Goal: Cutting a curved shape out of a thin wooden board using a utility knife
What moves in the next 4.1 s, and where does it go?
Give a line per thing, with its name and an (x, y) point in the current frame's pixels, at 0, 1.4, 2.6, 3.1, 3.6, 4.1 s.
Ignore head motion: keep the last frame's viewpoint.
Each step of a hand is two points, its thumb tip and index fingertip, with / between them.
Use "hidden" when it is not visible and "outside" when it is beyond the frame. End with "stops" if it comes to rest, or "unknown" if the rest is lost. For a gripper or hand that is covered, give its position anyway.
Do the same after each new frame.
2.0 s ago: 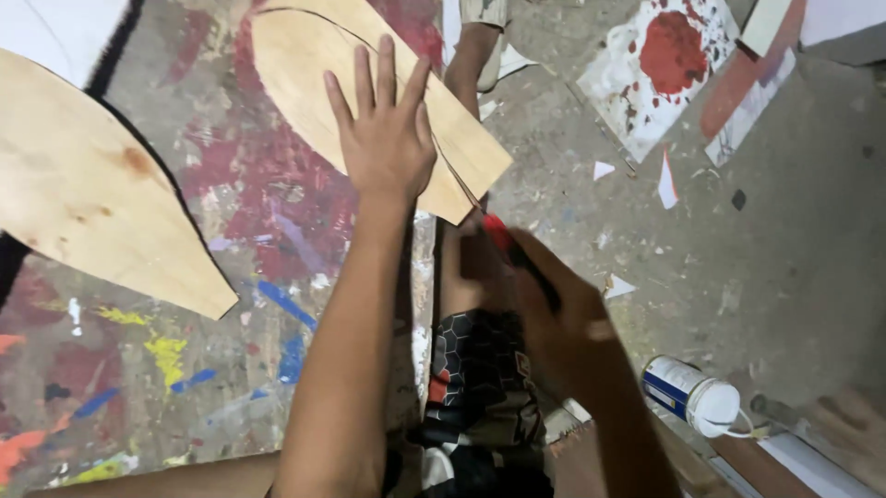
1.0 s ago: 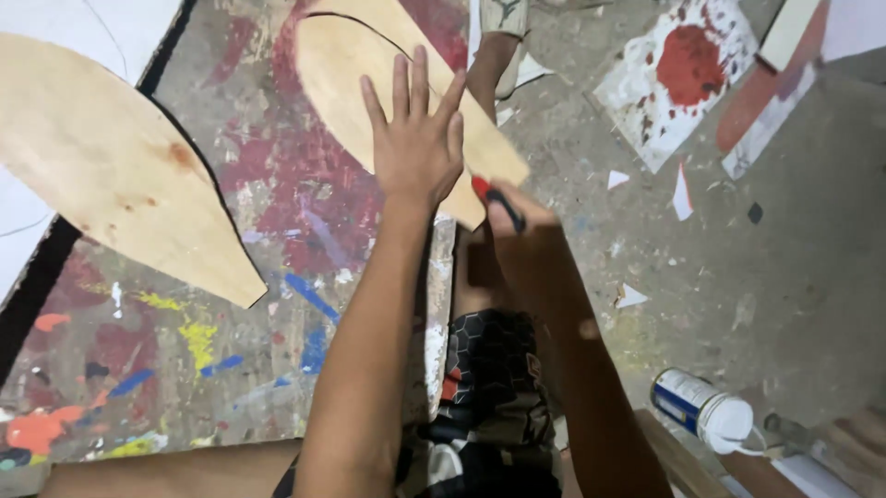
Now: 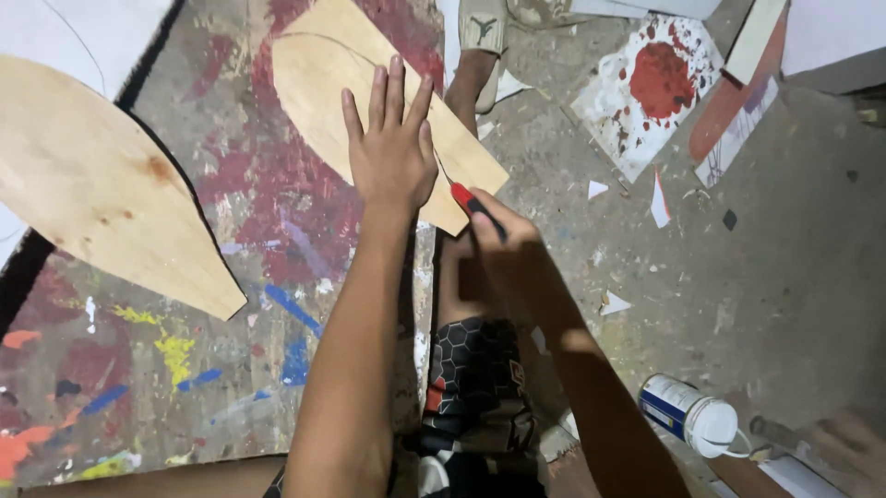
saw-like knife with red and black handle: (468, 202) (460, 230) (456, 213) (461, 267) (541, 345) (553, 330)
thin wooden board with curved cut line: (383, 111) (392, 139) (394, 143) (402, 160) (406, 157) (398, 137)
left hand: (433, 130)/(431, 81) (417, 170)/(399, 120) (428, 181)/(421, 137) (427, 191)/(419, 149) (420, 184)/(399, 137) (415, 177)/(392, 130)
right hand: (480, 223)/(464, 195) (461, 245)/(461, 222) (461, 231)/(476, 205) (452, 297)/(452, 313) (537, 408)/(535, 361) (569, 410)/(578, 416)

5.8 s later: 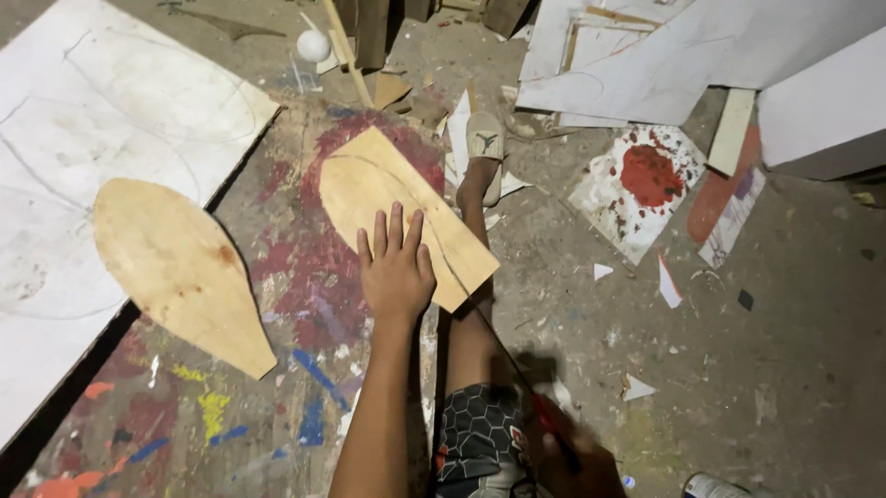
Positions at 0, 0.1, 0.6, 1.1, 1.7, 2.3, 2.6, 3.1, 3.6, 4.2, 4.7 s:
saw-like knife with red and black handle: hidden (542, 422) (529, 425) (534, 413) (488, 331) (456, 313) (466, 314) (472, 326) (479, 344) (565, 405) (550, 424)
left hand: (424, 246)/(420, 210) (422, 246)/(418, 209) (418, 248)/(413, 211) (420, 247)/(415, 210) (421, 252)/(413, 214) (424, 255)/(419, 218) (428, 259)/(426, 223) (437, 263)/(432, 228) (428, 261)/(415, 223) (420, 246)/(385, 214) (414, 248)/(381, 215)

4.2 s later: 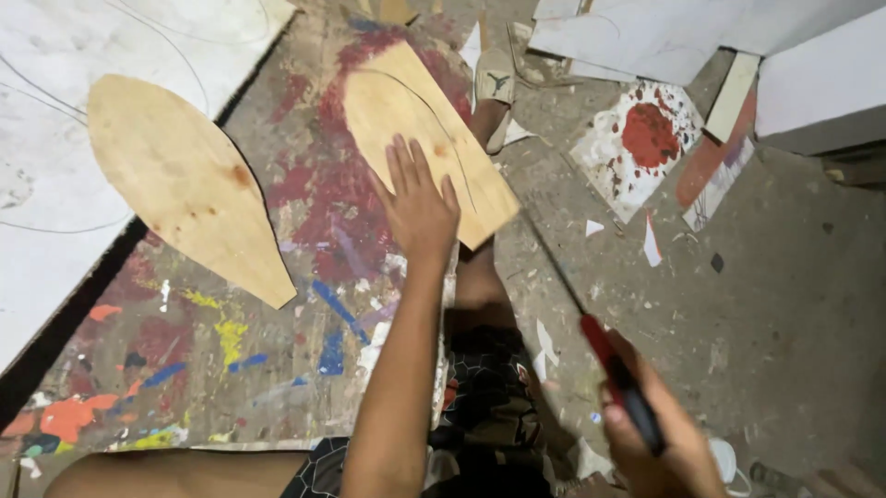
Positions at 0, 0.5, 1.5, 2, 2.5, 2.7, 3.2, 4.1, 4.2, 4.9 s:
saw-like knife with red and black handle: (597, 339) (584, 355) (505, 252) (505, 261) (486, 262) (475, 266) (482, 259) (463, 268) (466, 270) (473, 276)
thin wooden board with curved cut line: (422, 141) (426, 144) (449, 173) (444, 168) (441, 166) (437, 156) (442, 153) (441, 137) (443, 134) (425, 141)
left hand: (445, 181)/(411, 144) (440, 183)/(407, 145) (447, 183)/(417, 147) (448, 185)/(418, 146) (447, 185)/(419, 147) (437, 183)/(419, 147) (438, 181)/(419, 145) (439, 182)/(423, 142) (440, 181)/(423, 142) (415, 193)/(417, 157)
right hand: (608, 409)/(602, 359) (615, 400)/(584, 351) (522, 275)/(508, 251) (520, 282)/(502, 252) (488, 294)/(492, 262) (461, 301)/(477, 267) (476, 296)/(483, 256) (454, 295)/(469, 297) (459, 293)/(474, 294) (477, 305)/(490, 306)

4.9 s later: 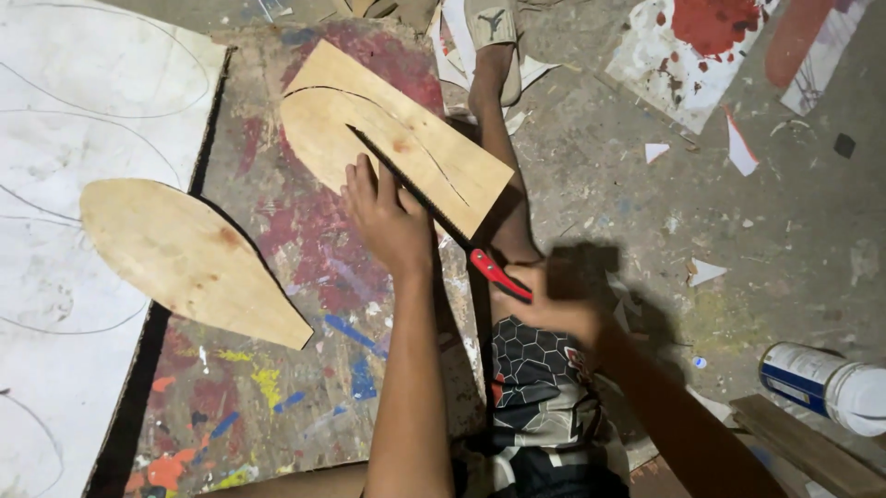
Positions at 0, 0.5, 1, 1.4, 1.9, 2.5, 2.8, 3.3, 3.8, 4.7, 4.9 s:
saw-like knife with red and black handle: (485, 264) (596, 300) (622, 330) (631, 321) (572, 299) (545, 234) (476, 216) (490, 208) (482, 227) (489, 264) (498, 261)
thin wooden board with curved cut line: (388, 138) (381, 132) (386, 133) (387, 132) (381, 134) (380, 139) (367, 148) (388, 130) (387, 136) (388, 171) (391, 169)
left hand: (395, 196)/(383, 159) (410, 176)/(382, 145) (429, 180)/(405, 143) (434, 180)/(406, 140) (429, 180)/(402, 139) (432, 182)/(404, 139) (437, 183)/(407, 140) (436, 183)/(407, 140) (425, 200)/(400, 158) (471, 260)/(416, 208) (471, 260)/(416, 207)
right hand: (496, 294)/(510, 292) (602, 338)/(591, 287) (646, 360)/(617, 316) (656, 352)/(626, 309) (597, 318)/(567, 288) (566, 240)/(555, 246) (473, 212)/(462, 204) (496, 217)/(487, 194) (499, 241)/(488, 217) (514, 275)/(496, 251) (516, 279)/(505, 245)

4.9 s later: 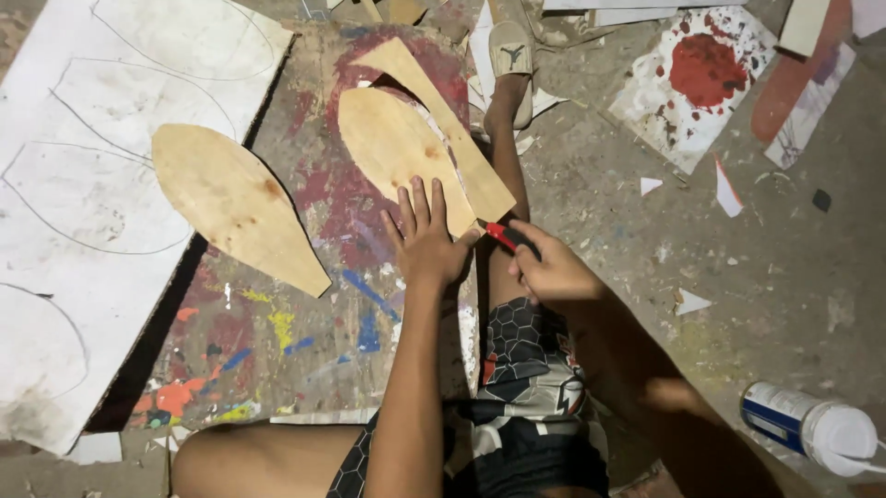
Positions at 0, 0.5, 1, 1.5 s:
left hand: (479, 232)/(435, 182) (472, 227)/(435, 181) (428, 175)/(404, 142) (425, 169)/(391, 137)
right hand: (518, 250)/(509, 223) (511, 253)/(505, 227) (504, 262)/(501, 226) (519, 242)/(500, 218)

